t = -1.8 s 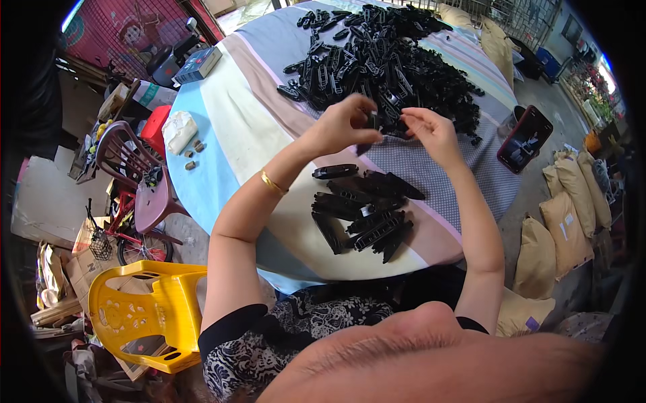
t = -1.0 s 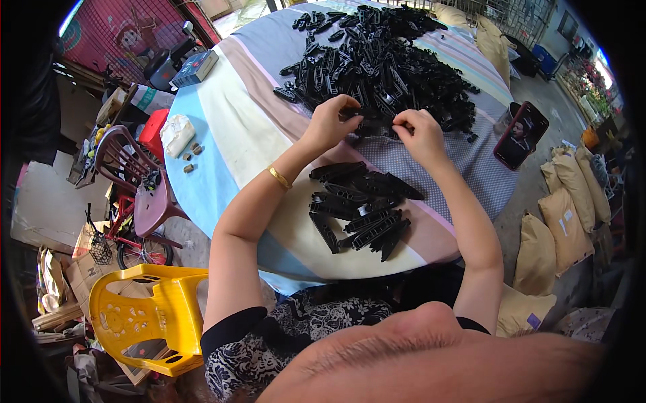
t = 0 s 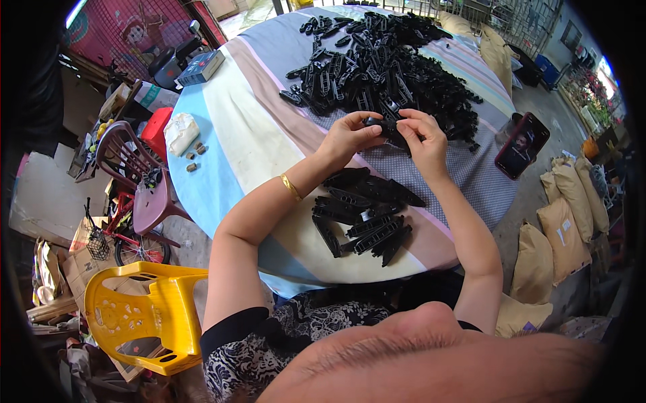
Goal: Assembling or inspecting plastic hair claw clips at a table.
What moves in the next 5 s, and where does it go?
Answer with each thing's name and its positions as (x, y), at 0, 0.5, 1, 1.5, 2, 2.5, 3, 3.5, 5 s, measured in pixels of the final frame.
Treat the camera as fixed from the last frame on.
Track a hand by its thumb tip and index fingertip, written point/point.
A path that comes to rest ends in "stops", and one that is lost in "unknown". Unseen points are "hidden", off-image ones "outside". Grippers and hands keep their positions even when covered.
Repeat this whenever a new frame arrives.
black plastic hair clip: (386, 128) (384, 131) (398, 184) (407, 196) stops
black plastic hair clip: hidden hidden hidden (374, 109) (389, 125) (423, 164) (389, 129) (384, 130) hidden
left hand: (375, 129)/(379, 118) (379, 135)/(379, 119) (393, 190)/(400, 178) (369, 121)/(374, 104) (370, 111)/(372, 119) (423, 182)/(421, 157) (388, 131)/(395, 119) (382, 134)/(383, 120) (368, 108)/(362, 90)
right hand: (397, 126)/(400, 123) (388, 143)/(386, 132) (411, 144)/(418, 140) (403, 143)/(410, 136) (405, 126)/(410, 125) (426, 111)/(427, 110) (414, 124)/(417, 120) (396, 139)/(398, 137) (413, 135)/(403, 128)

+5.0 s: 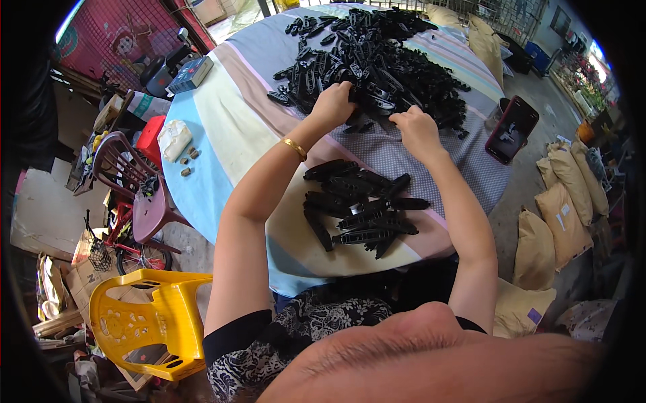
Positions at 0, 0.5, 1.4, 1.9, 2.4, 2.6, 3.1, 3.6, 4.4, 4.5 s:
black plastic hair clip: (354, 96) (362, 120) (366, 120) (377, 157) stops
black plastic hair clip: hidden hidden hidden hidden hidden (373, 112) (370, 120) (379, 116) (408, 175) (405, 178)
left hand: (355, 104)/(348, 86) (359, 121)/(362, 116) (367, 126)/(367, 112) (376, 159)/(375, 152) (366, 112)/(373, 100) (365, 117)/(373, 104) (375, 128)/(371, 116) (371, 119)/(371, 109) (397, 182)/(399, 173) (384, 133)/(388, 127)
right hand: (402, 127)/(391, 121) (385, 118)/(389, 102) (375, 132)/(375, 118) (413, 108)/(413, 111) (407, 138)/(409, 134) (402, 123)/(405, 114) (386, 122)/(388, 118) (383, 123)/(386, 112) (415, 148)/(418, 139) (417, 147)/(417, 141)

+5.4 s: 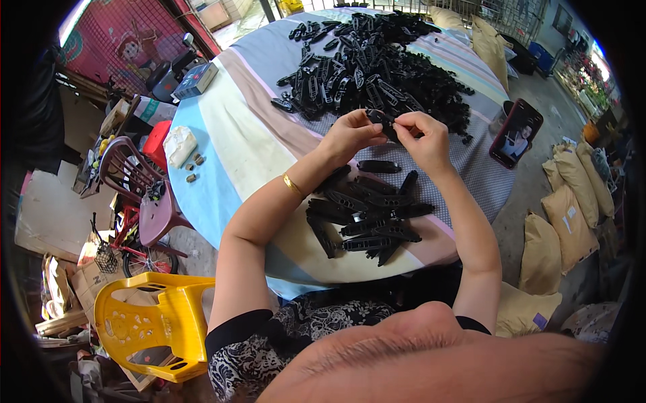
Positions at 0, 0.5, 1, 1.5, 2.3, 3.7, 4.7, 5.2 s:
black plastic hair clip: (383, 124) (374, 126) (379, 137) (384, 137) (326, 177) stops
black plastic hair clip: hidden hidden hidden hidden (381, 96) (367, 139) (378, 136) (383, 135)
left hand: (377, 126)/(381, 117) (370, 113)/(379, 114) (378, 134)/(381, 135) (377, 148)/(381, 131) (373, 104)/(381, 88) (371, 125)/(376, 137) (374, 128)/(383, 131) (375, 144)/(378, 125)
right hand: (396, 125)/(399, 122) (400, 125)/(399, 120) (394, 138)/(389, 134) (390, 145)/(390, 128) (401, 136)/(403, 135) (392, 139)/(385, 136) (385, 136)/(387, 129) (386, 144)/(385, 133)

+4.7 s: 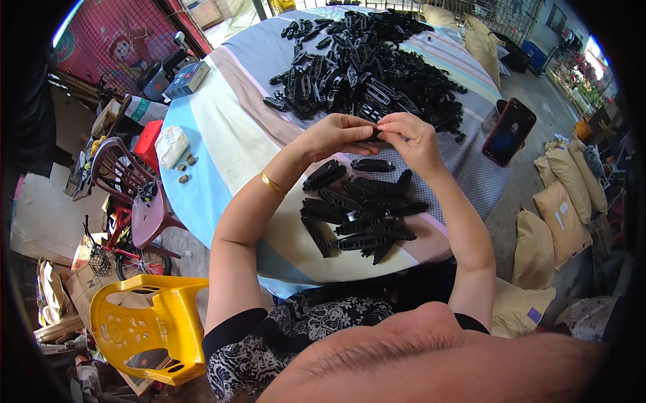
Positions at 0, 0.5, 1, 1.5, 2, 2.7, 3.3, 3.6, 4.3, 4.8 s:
black plastic hair clip: (371, 135) (377, 134) (384, 178) stops
black plastic hair clip: hidden hidden (403, 111) (384, 103) (349, 118) (363, 124) (370, 127) (371, 125) (363, 138) (371, 130)
left hand: (368, 127)/(377, 130) (369, 143)/(372, 124) (380, 187)/(399, 174) (365, 118)/(366, 113) (348, 108)/(347, 108) (363, 125)/(364, 114) (368, 133)/(371, 121) (368, 132)/(370, 120) (365, 122)/(373, 132) (367, 142)/(372, 126)
right hand: (379, 135)/(381, 128) (380, 143)/(379, 131) (402, 122)/(410, 102) (395, 115)/(400, 109) (404, 137)/(413, 126) (403, 135)/(404, 129) (397, 117)/(397, 110) (384, 128)/(387, 124) (385, 135)/(379, 132) (377, 139)/(379, 123)

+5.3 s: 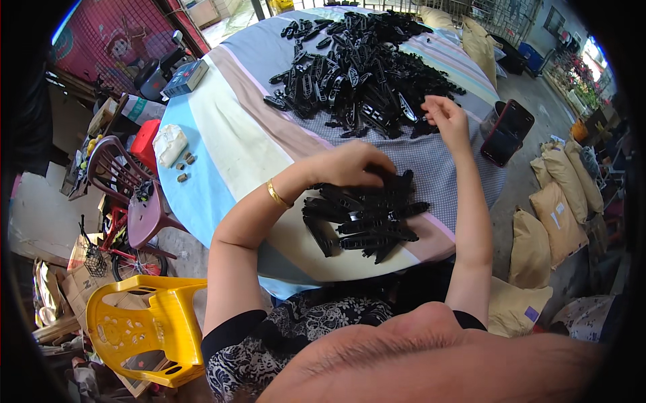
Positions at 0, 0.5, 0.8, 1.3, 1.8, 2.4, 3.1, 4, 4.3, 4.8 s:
black plastic hair clip: hidden (381, 121) (382, 121) (374, 122) (376, 124) (364, 139) (374, 134) hidden hidden hidden
black plastic hair clip: hidden hidden hidden hidden hidden hidden hidden (382, 115) (368, 123) (374, 126)
left hand: (377, 184)/(390, 168) (372, 130)/(379, 125) (369, 126)/(367, 120) (366, 126)/(369, 114) (368, 127)/(371, 116) (366, 120)/(371, 133) (370, 146)/(377, 131) (366, 123)/(374, 108) (368, 132)/(370, 122) (369, 131)/(371, 121)
right hand: (426, 104)/(420, 99) (413, 137)/(410, 130) (402, 124)/(402, 115) (388, 123)/(390, 115) (385, 126)/(389, 121) (381, 138)/(378, 131) (383, 137)/(381, 123) (400, 123)/(399, 116) (382, 129)/(382, 118) (385, 124)/(386, 119)

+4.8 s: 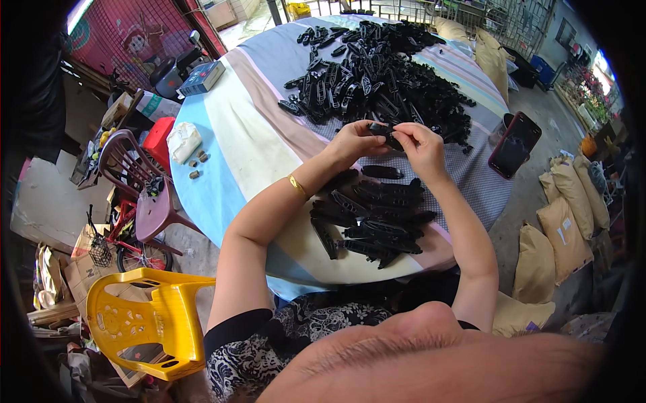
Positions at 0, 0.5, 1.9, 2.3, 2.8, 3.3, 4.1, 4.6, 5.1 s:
black plastic hair clip: (386, 134) (382, 131) (386, 173) (389, 178) (389, 178) (389, 178) (389, 178) (389, 178) hidden
black plastic hair clip: hidden hidden hidden hidden (407, 126) (385, 128) (387, 129) (384, 132) (402, 183)
left hand: (380, 139)/(383, 130) (373, 119)/(385, 119) (382, 182)/(396, 171) (392, 143)/(398, 133) (397, 121)/(406, 114) (377, 120)/(382, 116) (381, 131)/(384, 120) (387, 139)/(387, 123) (393, 193)/(408, 168)
right hand: (396, 133)/(398, 128) (403, 128)/(404, 125) (415, 132)/(424, 125) (422, 144)/(425, 139) (414, 138)/(419, 136) (397, 132)/(400, 130) (400, 134)/(401, 132) (387, 148)/(386, 136) (420, 130)/(419, 126)

